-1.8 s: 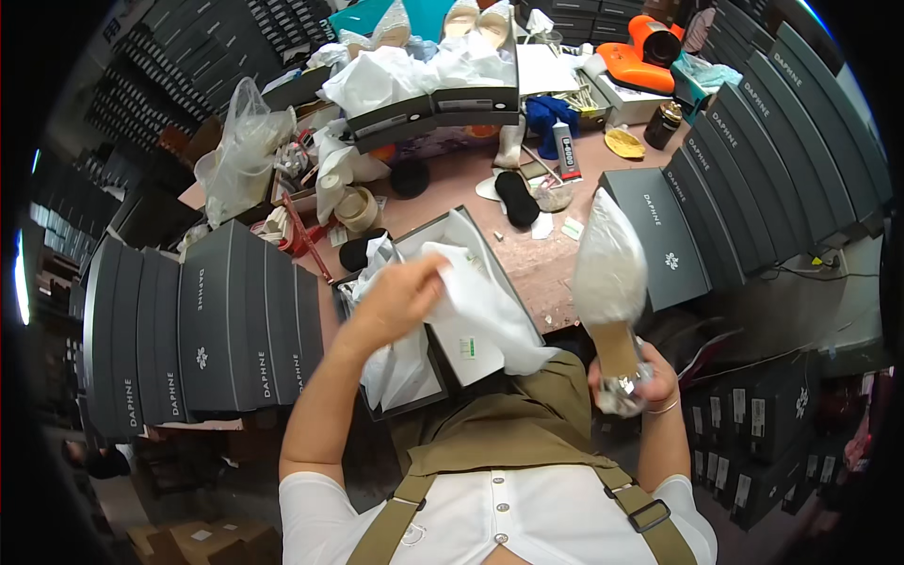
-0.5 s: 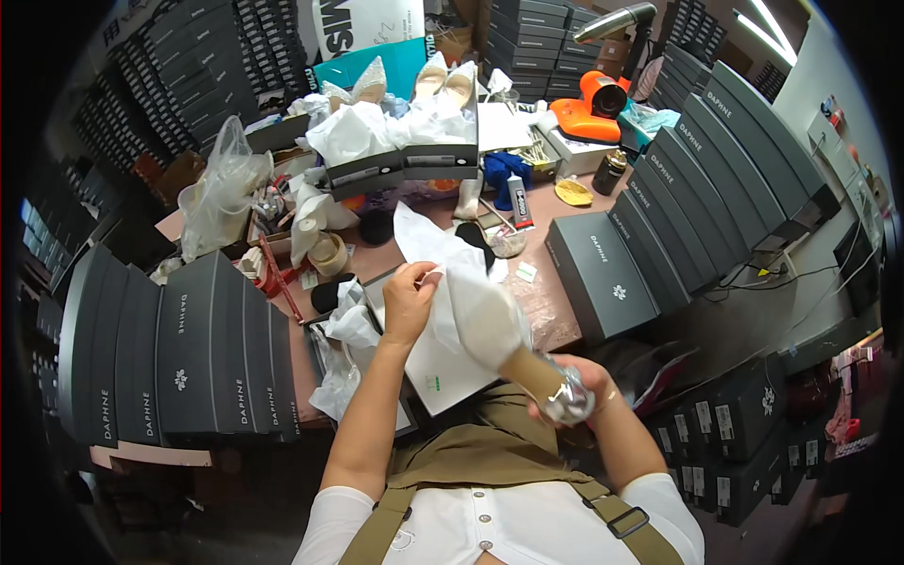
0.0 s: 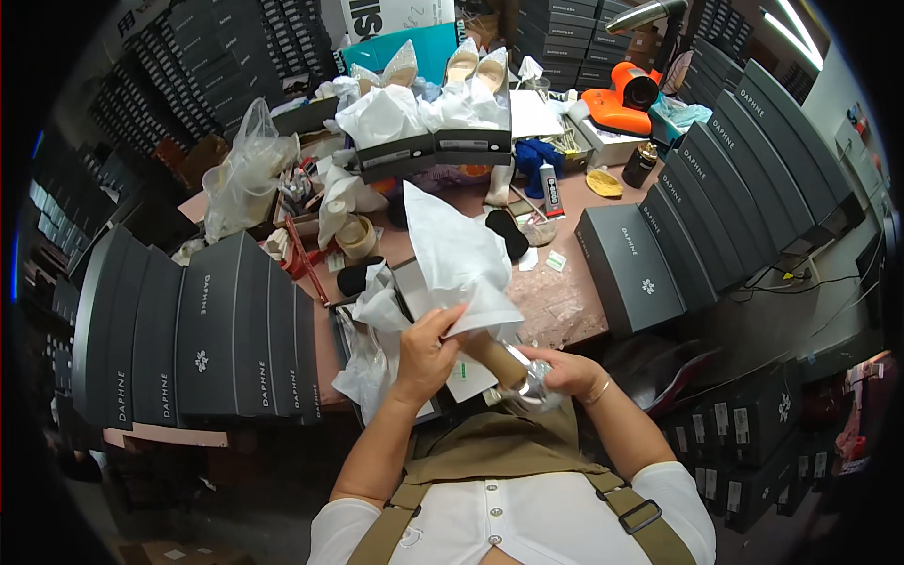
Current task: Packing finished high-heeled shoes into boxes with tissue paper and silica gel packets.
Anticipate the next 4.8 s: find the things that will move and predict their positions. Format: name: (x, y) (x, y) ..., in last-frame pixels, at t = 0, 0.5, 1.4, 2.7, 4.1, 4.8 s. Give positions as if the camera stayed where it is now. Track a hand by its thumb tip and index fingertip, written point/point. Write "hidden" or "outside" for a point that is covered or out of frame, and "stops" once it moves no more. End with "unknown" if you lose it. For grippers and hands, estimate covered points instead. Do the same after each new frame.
silver glitter high-heeled shoe: (497, 357) (532, 350) hidden hidden hidden hidden
white tissue shoe bag: (460, 261) (495, 282) (550, 278) (539, 276) stops
silver glitter high-heeled shoe: hidden (361, 341) (359, 339) (433, 337) (476, 343) hidden
white tissue shoe bag: (370, 339) (370, 339) (386, 338) (375, 292) (449, 323) (424, 303)
left hand: (456, 331)/(463, 306) (480, 325)/(489, 296) (389, 358)/(376, 353) (351, 248)/(347, 253) (537, 421)/(540, 404) (457, 374)/(419, 347)
right hand: (544, 376)/(499, 351) (578, 363)/(525, 361) (551, 327)/(550, 311) (530, 338)/(471, 354) (491, 325)/(469, 309) (513, 340)/(477, 316)

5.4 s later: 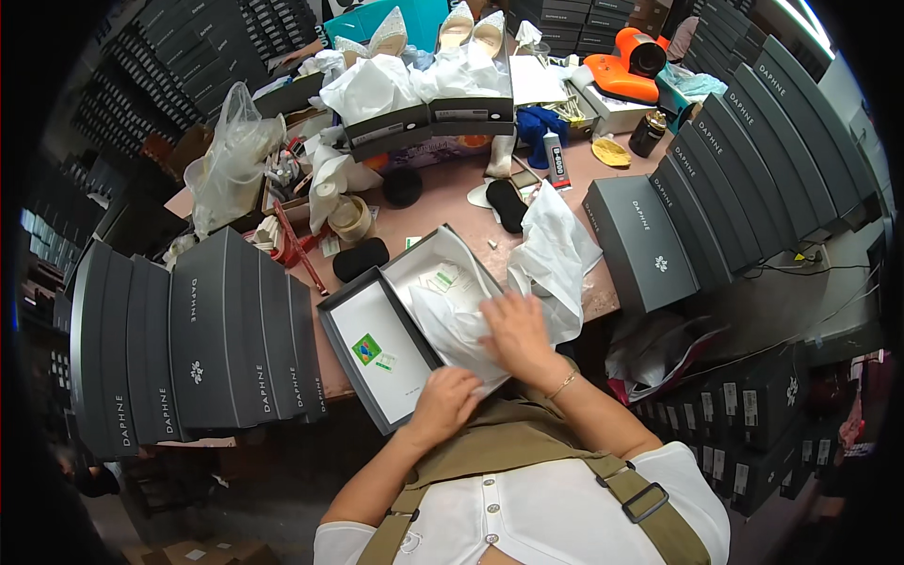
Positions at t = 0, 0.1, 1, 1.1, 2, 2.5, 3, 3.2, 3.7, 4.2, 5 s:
white tissue shoe bag: (554, 258) (554, 258) (564, 267) (585, 263) (548, 295) (585, 310) (431, 292) (420, 304) (433, 287) (433, 287) hidden
white tissue shoe bag: (459, 325) (472, 328) (480, 337) (480, 337) (480, 337) (480, 337) hidden hidden hidden hidden hidden
gray shoebox base: (445, 304) (445, 304) (445, 304) (445, 304) (445, 304) (445, 304) (445, 304) (445, 304) (445, 304) (445, 304) (435, 337)
gray DAPHNE shoebox lid: (379, 350) (379, 350) (379, 350) (379, 350) (379, 350) (379, 350) (379, 350) (379, 350) (370, 355) (489, 321) (433, 308)
left hand: (472, 393)/(478, 379) (469, 356)/(475, 336) (508, 280)/(505, 264) (495, 257)/(509, 260) (538, 289)/(580, 287) (549, 301)/(528, 231) (428, 278)/(435, 270) (430, 308)/(433, 296) (438, 380)/(430, 384) (461, 405)/(452, 364) (392, 318)/(403, 320)
right hand: (483, 342)/(482, 313) (505, 326)/(508, 308) (578, 225)/(568, 215) (586, 194)/(578, 181) (566, 292)/(546, 272) (706, 320)/(631, 299) (464, 309)/(463, 277) (452, 296)/(454, 272) (463, 324)/(456, 291) (503, 286)/(500, 266) (434, 255)/(451, 259)

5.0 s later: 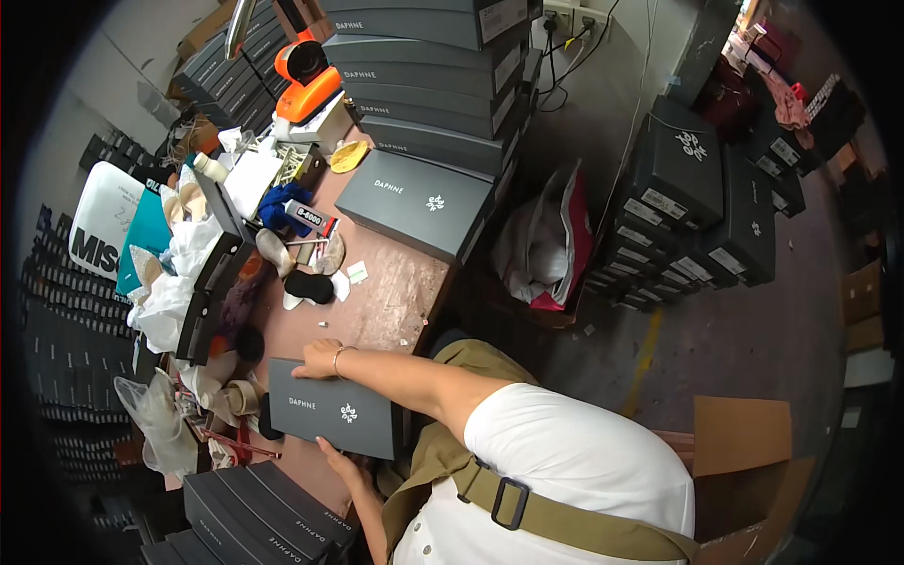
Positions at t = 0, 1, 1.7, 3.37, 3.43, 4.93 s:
gray shoebox base: (339, 431) (375, 373) (182, 170) hidden hidden (333, 285)
gray DAPHNE shoebox lid: (332, 407) (374, 339) (174, 127) (396, 186) stops
gray shoebox base: hidden hidden hidden outside outside (311, 407)
gray DAPHNE shoebox lid: hidden hidden hidden (239, 551) (239, 546) (336, 472)
left hand: (317, 438)/(333, 427) (371, 406)/(379, 377) (144, 301)/(184, 220) outside outside (355, 383)/(337, 367)
right hand: (295, 376)/(315, 361) (406, 333)/(393, 283) (402, 291)/(417, 310) (274, 493)/(239, 468) (248, 513)/(230, 484) (342, 348)/(325, 334)

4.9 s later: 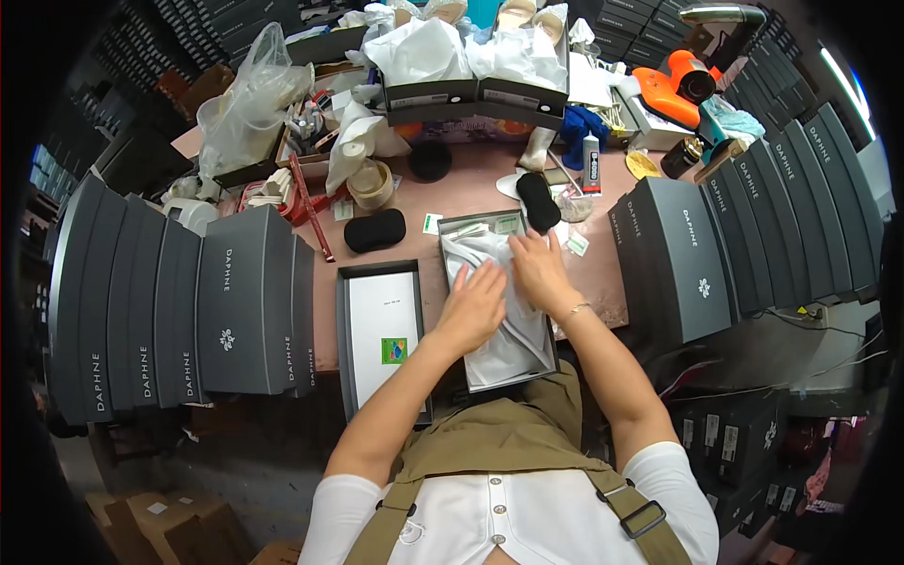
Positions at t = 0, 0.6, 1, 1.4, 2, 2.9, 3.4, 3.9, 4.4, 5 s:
silver glitter high-heeled shoe: hidden hidden hidden hidden hidden (413, 269) (537, 279) (441, 355) (450, 361) (463, 384)
white tissue shoe bag: (487, 282) (504, 281) (459, 265) (457, 268) (380, 309) (426, 313) (354, 318) (362, 315) stops
bluish-white toe-wrap tissue paper: hidden hidden hidden hidden hidden hidden (480, 268) (415, 293) (433, 310) (481, 309)
left hand: (497, 310)/(498, 282) (491, 328)/(490, 310) (477, 321)/(486, 303) (436, 322)/(437, 302) (383, 349)/(408, 323) (384, 355)/(402, 327) (257, 348)/(254, 344) (389, 319)/(436, 303) (399, 341)/(436, 320) (450, 336)/(496, 359)
right hand: (512, 273)/(514, 248) (511, 268)/(515, 268) (487, 253)/(479, 246) (476, 300)/(479, 292) (448, 417)/(460, 402) (472, 391)/(477, 372) (588, 276)/(570, 273) (501, 398)/(481, 367) (467, 347)/(475, 344) (518, 323)/(523, 309)

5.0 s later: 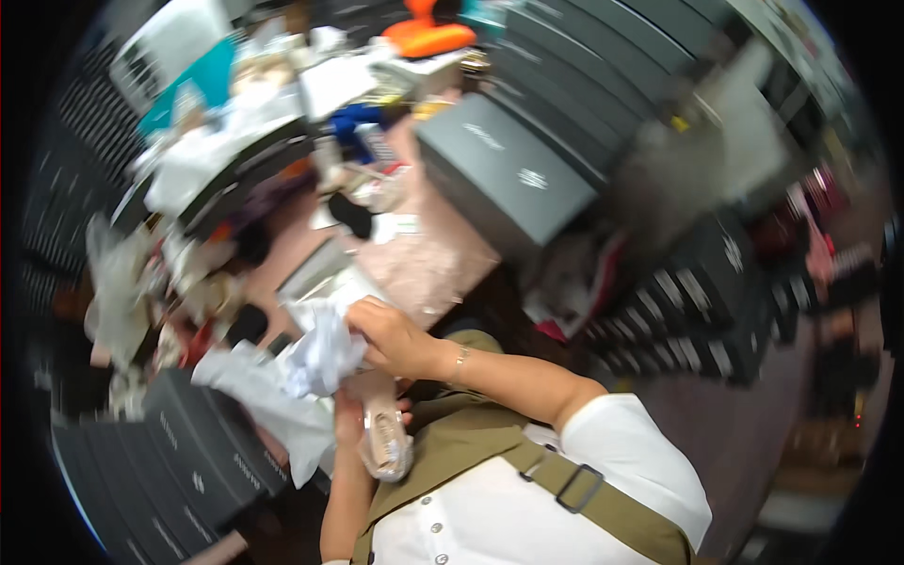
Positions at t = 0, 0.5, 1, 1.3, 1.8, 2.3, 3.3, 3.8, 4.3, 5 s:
silver glitter high-heeled shoe: (374, 410) (470, 367) (481, 347) (493, 322) (403, 349) (308, 402) (301, 457) (297, 453) (278, 458) (250, 461)
bluish-white toe-wrap tissue paper: (325, 346) (644, 296) (601, 290) hidden hidden hidden hidden hidden hidden hidden
left hand: (336, 378)/(390, 371) (410, 345)/(462, 366) (422, 341)/(466, 360) (423, 321)/(483, 339) (360, 359)/(406, 331) (316, 399)/(338, 357) (359, 452)/(382, 431) (360, 450)/(375, 429) (337, 426)/(368, 433) (299, 407)/(316, 403)
right hand: (367, 336)/(360, 323) (648, 294)/(653, 287) (601, 292)/(606, 285) (582, 307)/(581, 302) (413, 386)/(397, 351) (321, 394)/(331, 374) (355, 419)/(323, 402) (360, 426)/(324, 412) (350, 420)/(320, 396) (363, 417)/(347, 404)

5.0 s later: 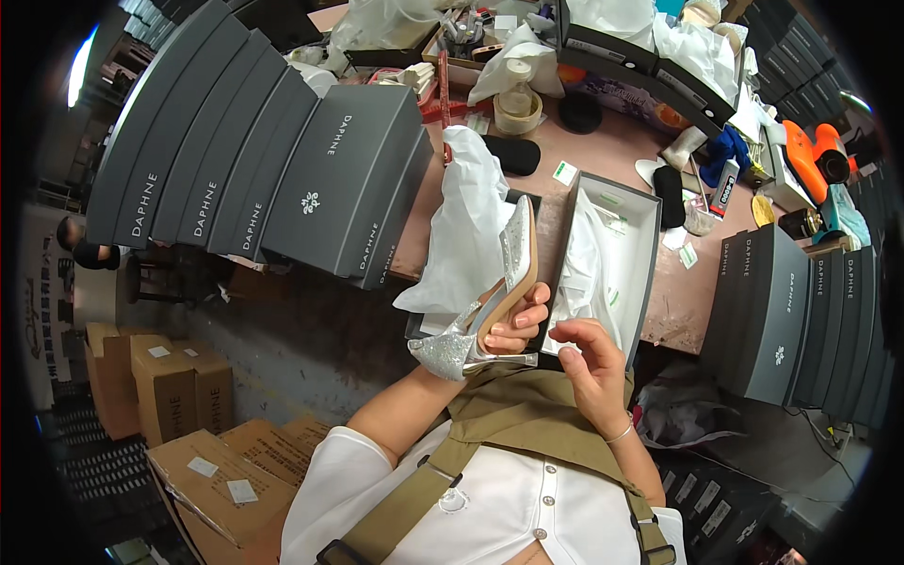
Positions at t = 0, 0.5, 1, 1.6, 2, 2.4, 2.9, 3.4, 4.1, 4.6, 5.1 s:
silver glitter high-heeled shoe: (492, 304) (531, 262) (571, 329) (520, 318) (480, 241) stops
silver glitter high-heeled shoe: hidden hidden hidden hidden hidden hidden hidden (584, 251) (707, 287) (571, 333) (546, 330)
white tissue shoe bag: (585, 268) (585, 268) (585, 268) (585, 268) (585, 268) (604, 271) (565, 261) (515, 274) (624, 259) (651, 242) (651, 242)
bluish-white toe-wrap tissue paper: hidden hidden hidden hidden hidden hidden hidden hidden (695, 223) (591, 261) (565, 252)
left hand: (511, 278)/(539, 298) (510, 257)/(536, 245) (506, 255)/(527, 232) (458, 262)/(492, 229) (465, 247)/(448, 208) (525, 325)/(513, 270) (518, 243)/(516, 201) (453, 219)/(500, 211) (596, 342)/(606, 317) (553, 281)/(584, 287) (553, 292)/(588, 319)
right hand: (558, 352)/(558, 328) (554, 369)/(571, 320) (632, 389)/(621, 352) (561, 407)/(561, 355) (538, 339)/(563, 287) (607, 291)/(602, 292) (606, 316)/(602, 293) (600, 319)/(619, 279) (711, 330)/(726, 308) (587, 313)/(588, 300) (614, 279)/(619, 262)

